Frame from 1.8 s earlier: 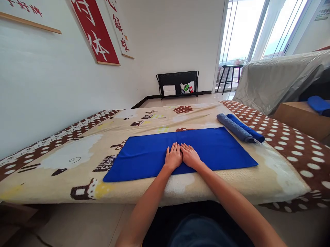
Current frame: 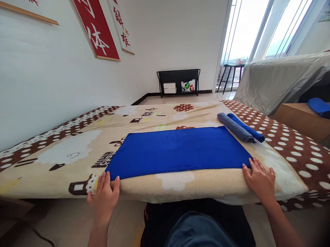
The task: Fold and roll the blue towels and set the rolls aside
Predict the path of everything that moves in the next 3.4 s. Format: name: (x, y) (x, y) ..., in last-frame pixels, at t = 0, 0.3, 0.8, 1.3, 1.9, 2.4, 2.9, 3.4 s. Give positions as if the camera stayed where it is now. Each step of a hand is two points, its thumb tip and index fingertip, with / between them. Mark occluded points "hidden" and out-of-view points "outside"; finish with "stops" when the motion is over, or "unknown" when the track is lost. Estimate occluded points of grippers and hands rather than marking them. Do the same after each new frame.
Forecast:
blue rectangular towel: (179, 149) (179, 149) (179, 149) (179, 149) (179, 148) (179, 148) (177, 149) (180, 127)
left hand: (116, 178)/(108, 172) (142, 173)/(139, 162) (181, 143)/(180, 138) (181, 133)/(178, 129) (177, 129)/(178, 130) (179, 129)/(177, 127) (173, 121)/(173, 122) (144, 89)/(142, 92)
right hand: (246, 167)/(249, 159) (220, 169)/(214, 158) (175, 186)/(176, 171) (184, 171)/(181, 171) (184, 172)/(180, 171) (183, 172)/(180, 175) (184, 174)/(181, 179) (220, 96)/(217, 95)

